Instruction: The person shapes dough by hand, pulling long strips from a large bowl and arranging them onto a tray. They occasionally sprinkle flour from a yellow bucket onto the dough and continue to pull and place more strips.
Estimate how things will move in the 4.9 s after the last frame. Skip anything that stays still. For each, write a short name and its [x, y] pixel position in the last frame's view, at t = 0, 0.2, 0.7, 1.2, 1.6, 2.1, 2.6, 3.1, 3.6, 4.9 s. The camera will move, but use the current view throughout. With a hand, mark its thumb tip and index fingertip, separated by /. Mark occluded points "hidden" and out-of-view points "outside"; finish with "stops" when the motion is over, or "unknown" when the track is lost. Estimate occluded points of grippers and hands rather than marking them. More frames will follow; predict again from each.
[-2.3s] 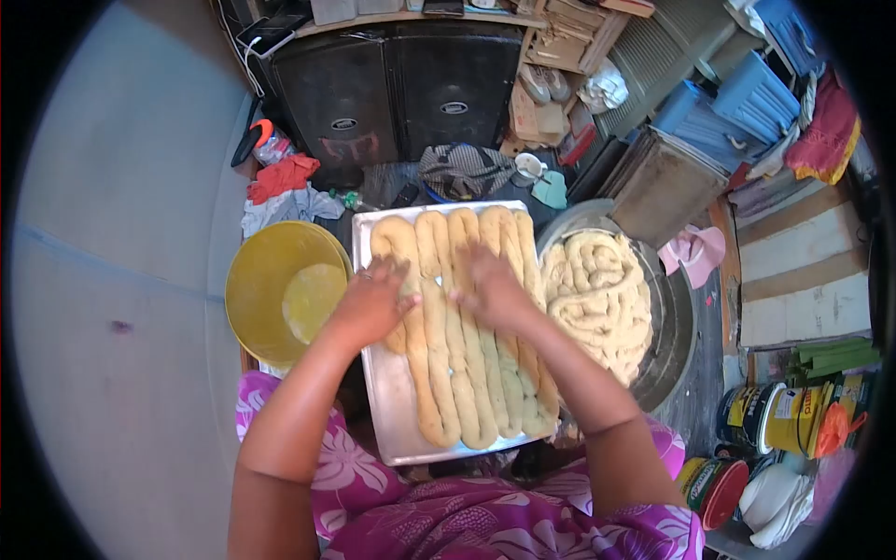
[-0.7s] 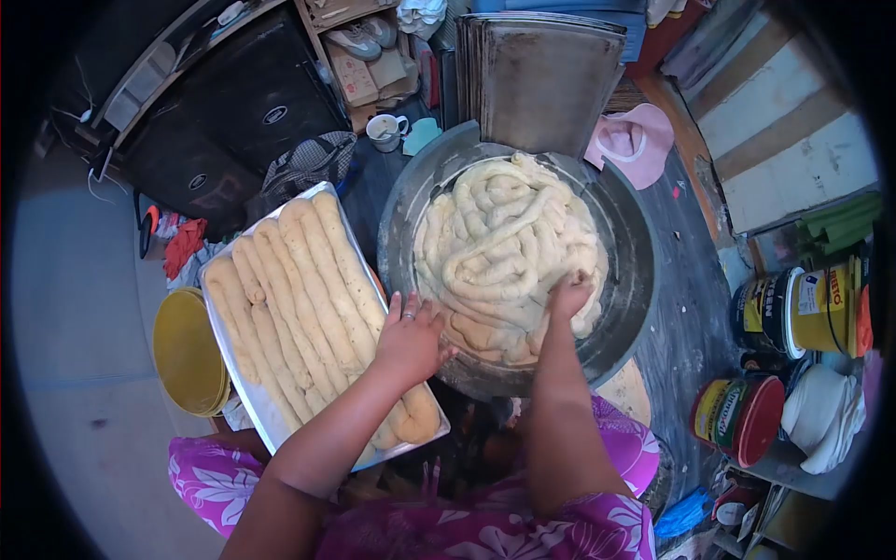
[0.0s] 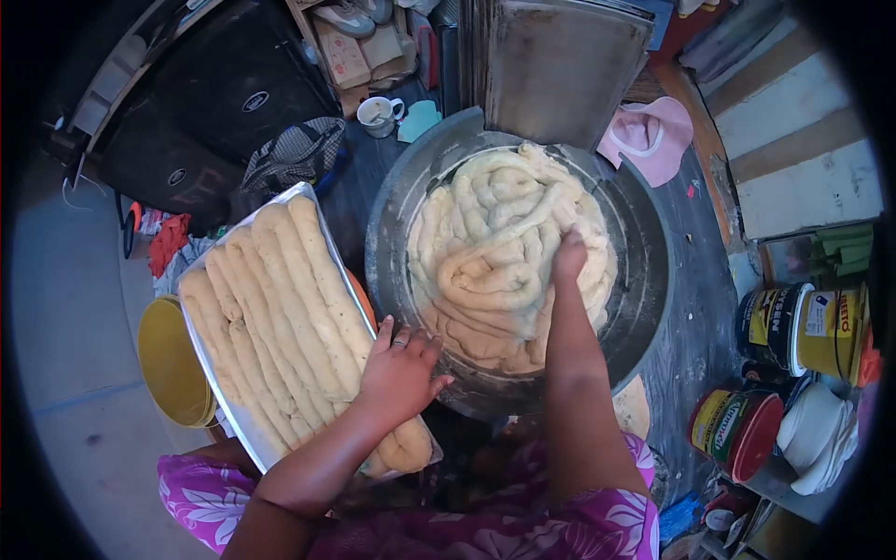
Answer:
long dough strip: [493, 255] [488, 258] [494, 249] [499, 235] [531, 250] [507, 275] [501, 276] [501, 276] [501, 276] [171, 356]
right hand: [568, 228]/[564, 232] [520, 229]/[516, 222] [516, 213]/[547, 202] [539, 194]/[556, 192] [634, 188]/[615, 176] [554, 259]/[576, 235] [553, 257]/[570, 234] [546, 265]/[564, 239] [569, 266]/[581, 243] [482, 334]/[487, 316]

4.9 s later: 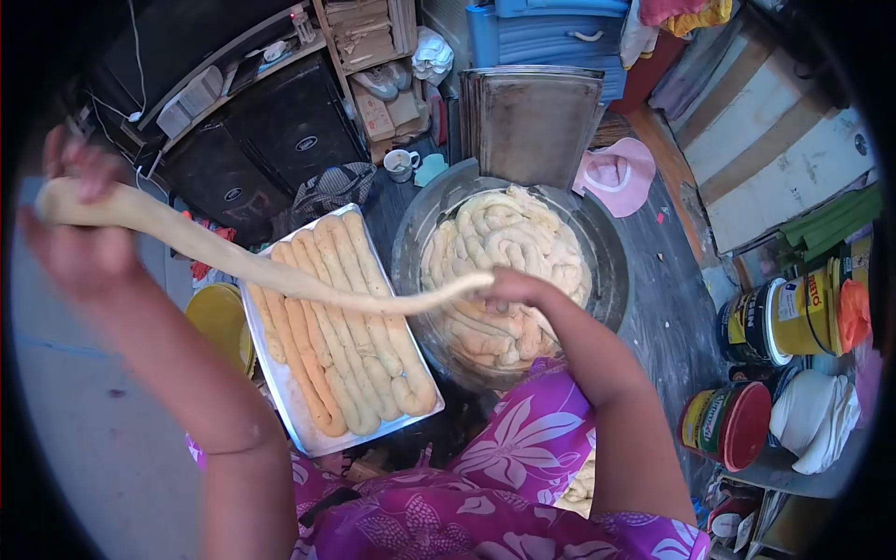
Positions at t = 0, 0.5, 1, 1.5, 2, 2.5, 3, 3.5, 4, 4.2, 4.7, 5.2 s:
long dough strip: [273, 274] [418, 156] [195, 380] [274, 539] [317, 520] [230, 404] [277, 364] [246, 344] [246, 267] [255, 257] [273, 267] [297, 252]
right hand: [473, 303]/[477, 296] [438, 225]/[446, 198] [448, 330]/[449, 315] [295, 386]/[278, 375] [280, 402]/[269, 379] [329, 461]/[325, 450] [323, 463]/[299, 451] [287, 416]/[274, 373] [281, 190]/[270, 199] [341, 183]/[337, 186] [340, 252]/[329, 231] [326, 268]/[314, 231]

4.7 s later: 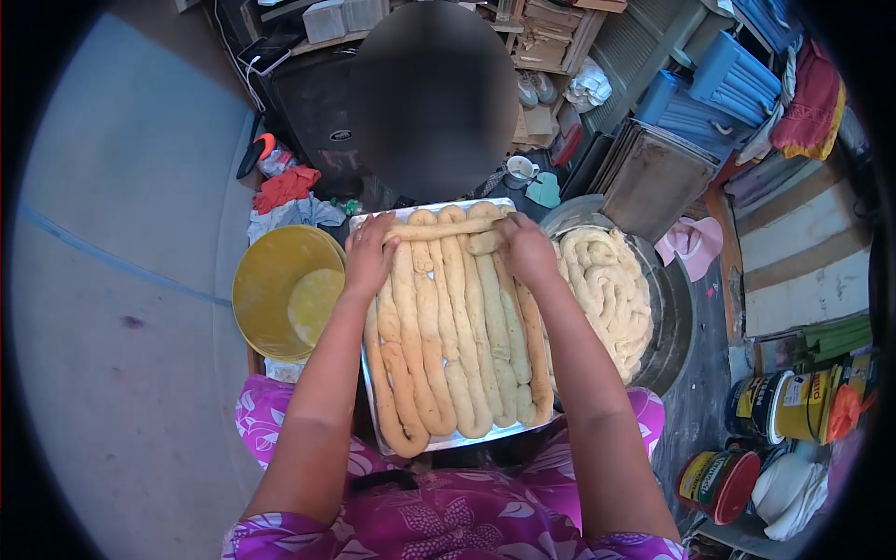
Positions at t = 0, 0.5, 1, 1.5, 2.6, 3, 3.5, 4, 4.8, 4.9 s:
long dough strip: [403, 234] [441, 227] [394, 237] stops
long dough strip: hidden hidden hidden [618, 359] [627, 360] [694, 313] [674, 264] [579, 320] [580, 324] [603, 325]
left hand: [396, 242]/[389, 214] [445, 241]/[437, 205] [579, 323]/[577, 292] [584, 376]/[577, 348] [591, 376]/[587, 353] [643, 308]/[635, 259] [643, 229]/[638, 224] [586, 323]/[581, 298] [585, 329]/[582, 297] [593, 322]/[601, 289]
right hand: [504, 247]/[499, 221] [477, 256]/[482, 215] [593, 331]/[610, 322] [619, 373]/[630, 370] [638, 351]/[636, 350] [712, 317]/[707, 297] [717, 305]/[708, 290] [573, 341]/[585, 320] [598, 344]/[598, 341] [610, 320]/[603, 315]

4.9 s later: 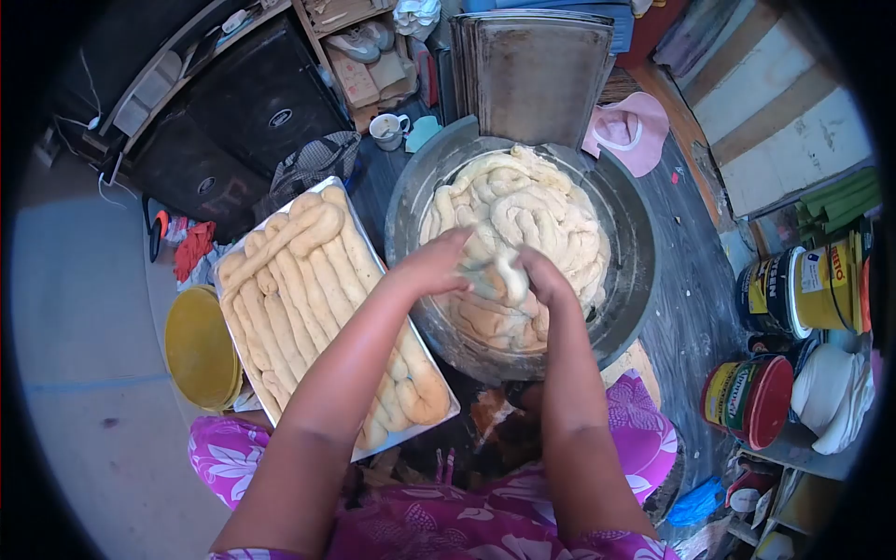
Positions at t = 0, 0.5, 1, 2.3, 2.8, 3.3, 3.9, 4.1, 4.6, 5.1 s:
long dough strip: [504, 272] [681, 212] [552, 209] [557, 314] [590, 311] [645, 208] [570, 264] [546, 267] [549, 272] [560, 276]
left hand: [473, 278]/[473, 231] [505, 237]/[494, 221] [541, 249]/[537, 213] [587, 414]/[590, 408] [547, 285]/[557, 263] [523, 252]/[506, 231] [470, 250]/[475, 215] [466, 261]/[477, 229] [452, 249]/[455, 243] [440, 260]/[438, 254]
right hand: [514, 261]/[506, 257] [835, 240]/[821, 201] [569, 238]/[560, 220] [538, 257]/[532, 266] [634, 341]/[602, 303] [711, 238]/[694, 208] [618, 280]/[610, 262] [574, 267]/[566, 242] [473, 316]/[470, 292] [511, 276]/[498, 269]

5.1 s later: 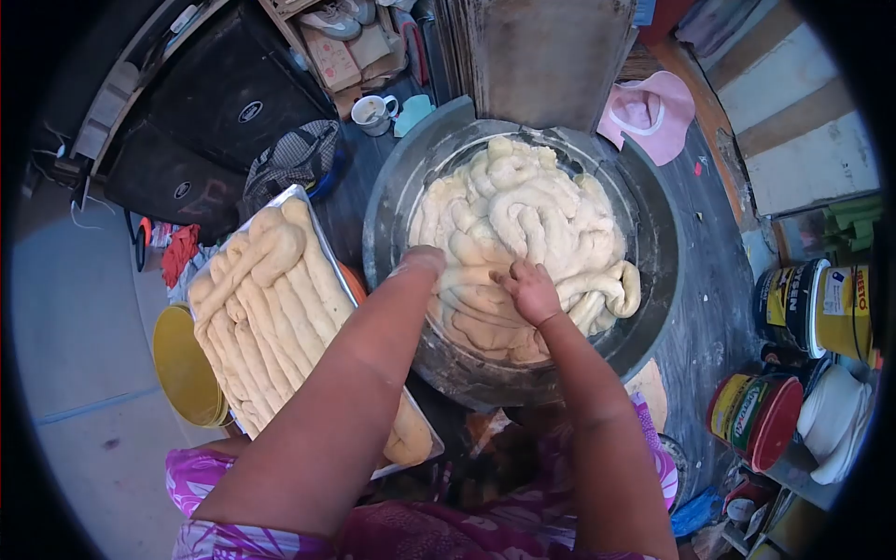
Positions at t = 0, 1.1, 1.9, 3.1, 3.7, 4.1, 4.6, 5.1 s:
long dough strip: [568, 286] [537, 301] [431, 231] [416, 252] [163, 536] [491, 490] outside outside
left hand: [432, 264]/[431, 255] [395, 191]/[395, 181] [221, 144]/[225, 124] [446, 290]/[424, 199] unknown
right hand: [512, 287]/[497, 278] [434, 324]/[437, 288] [566, 279]/[584, 273] [380, 274]/[397, 212] [471, 338]/[475, 319] outside/[506, 557] [484, 373]/[480, 361] outside

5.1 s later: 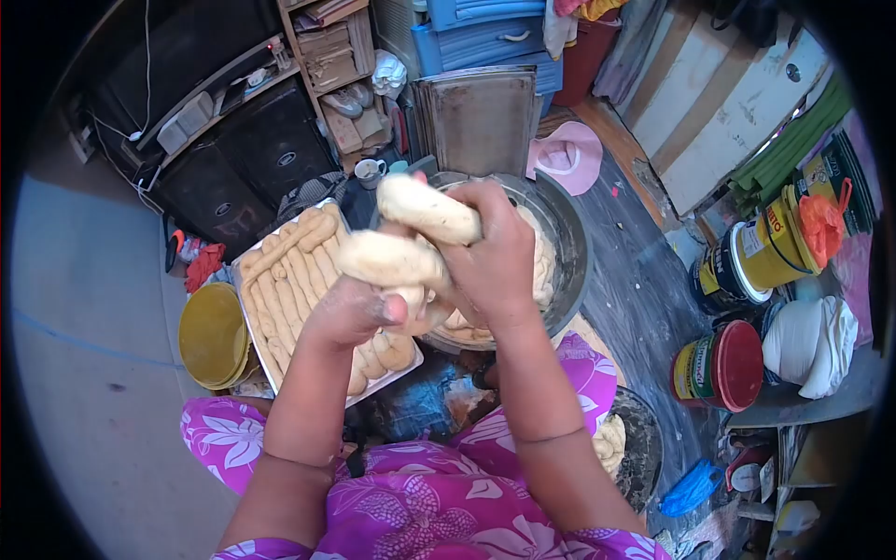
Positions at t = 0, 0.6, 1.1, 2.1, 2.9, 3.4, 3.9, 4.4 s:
long dough strip: [409, 241] [236, 343] [274, 316] [192, 317] [212, 308] [133, 297] [115, 416] [180, 292]
left hand: [400, 308]/[427, 200] [127, 419]/[113, 298] [267, 386]/[294, 255] [197, 305]/[175, 289] [222, 295]/[212, 280] [90, 266]/[97, 257] unknown
right hand: [432, 232]/[445, 207] [464, 260]/[468, 254] [301, 259]/[297, 233] [292, 264]/[282, 252] [256, 289]/[241, 276] [251, 290]/[238, 269] [190, 315]/[192, 307] [228, 153]/[215, 158]

